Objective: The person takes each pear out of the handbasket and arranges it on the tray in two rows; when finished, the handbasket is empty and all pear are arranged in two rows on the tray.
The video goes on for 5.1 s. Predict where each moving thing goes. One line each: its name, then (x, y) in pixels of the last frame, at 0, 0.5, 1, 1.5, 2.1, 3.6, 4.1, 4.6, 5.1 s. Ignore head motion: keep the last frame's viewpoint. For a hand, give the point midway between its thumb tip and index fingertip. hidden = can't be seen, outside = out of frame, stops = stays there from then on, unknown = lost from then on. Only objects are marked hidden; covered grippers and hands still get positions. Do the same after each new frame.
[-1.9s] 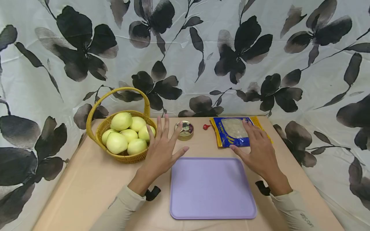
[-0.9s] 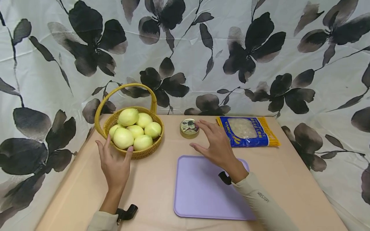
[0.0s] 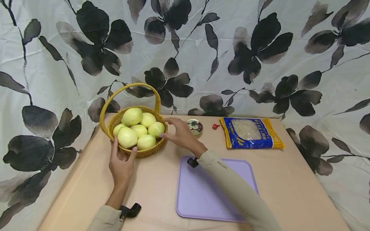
pale yellow-green pear: (156, 130) (156, 130) (155, 130) (155, 130) (157, 127) (190, 162) stops
right hand: (159, 128) (152, 126) (150, 129) (151, 131) (153, 126) (189, 163) (189, 165) (182, 154) (157, 142)

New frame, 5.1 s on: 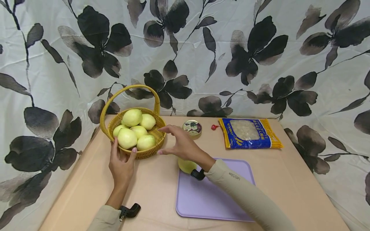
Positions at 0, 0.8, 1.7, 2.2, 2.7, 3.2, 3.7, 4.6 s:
pale yellow-green pear: (127, 139) (127, 138) (131, 133) (145, 132) (171, 136) (199, 146) (207, 159) (206, 162)
right hand: (157, 142) (123, 136) (124, 133) (140, 132) (168, 136) (197, 144) (206, 158) (206, 156)

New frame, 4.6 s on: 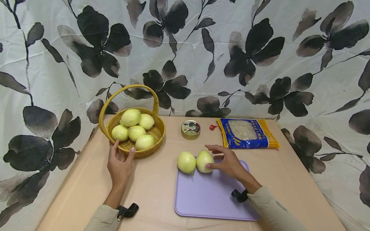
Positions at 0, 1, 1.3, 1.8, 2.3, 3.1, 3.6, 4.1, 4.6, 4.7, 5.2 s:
pale yellow-green pear: (145, 142) (145, 142) (145, 142) (144, 144) (145, 142) (154, 135) (170, 135) (192, 139) (214, 144) (217, 146) (227, 159)
right hand: (204, 156) (154, 136) (143, 133) (140, 137) (140, 141) (148, 132) (165, 133) (189, 137) (212, 141) (215, 143) (225, 156)

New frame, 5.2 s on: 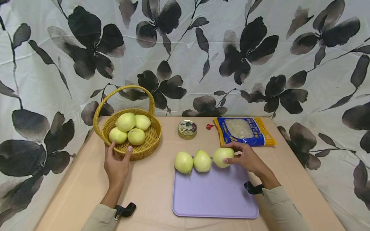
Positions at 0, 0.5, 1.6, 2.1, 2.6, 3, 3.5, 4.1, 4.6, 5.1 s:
pale yellow-green pear: (223, 157) (221, 165) (221, 163) (221, 164) (222, 165) (229, 176) stops
right hand: (222, 155) (221, 160) (221, 161) (223, 160) (223, 158) (216, 145) (190, 135) (149, 130) (130, 131) (129, 136)

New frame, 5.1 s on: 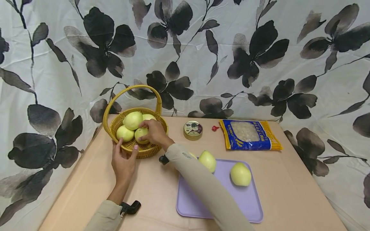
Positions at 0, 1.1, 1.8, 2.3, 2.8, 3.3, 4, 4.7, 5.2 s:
pale yellow-green pear: (241, 175) (241, 175) (241, 175) (241, 175) (241, 175) (241, 175) (241, 175) (227, 171) (227, 170)
pale yellow-green pear: (142, 135) (148, 132) (175, 133) (197, 135) (224, 145) (251, 159) (262, 181) (246, 169) (244, 165)
right hand: (137, 134) (144, 130) (173, 130) (196, 133) (225, 142) (252, 156) (262, 177) (247, 166) (241, 166)

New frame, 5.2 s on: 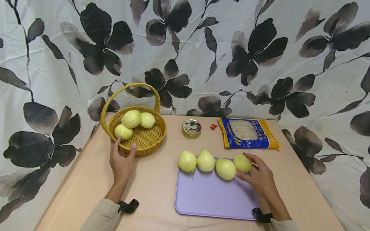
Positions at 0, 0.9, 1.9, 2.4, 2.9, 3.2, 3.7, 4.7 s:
pale yellow-green pear: (131, 119) (131, 119) (131, 119) (131, 119) (131, 119) (131, 119) (130, 119) (139, 120)
right hand: (240, 165) (234, 153) (172, 120) (141, 115) (129, 113) (127, 114) (125, 119) (135, 121)

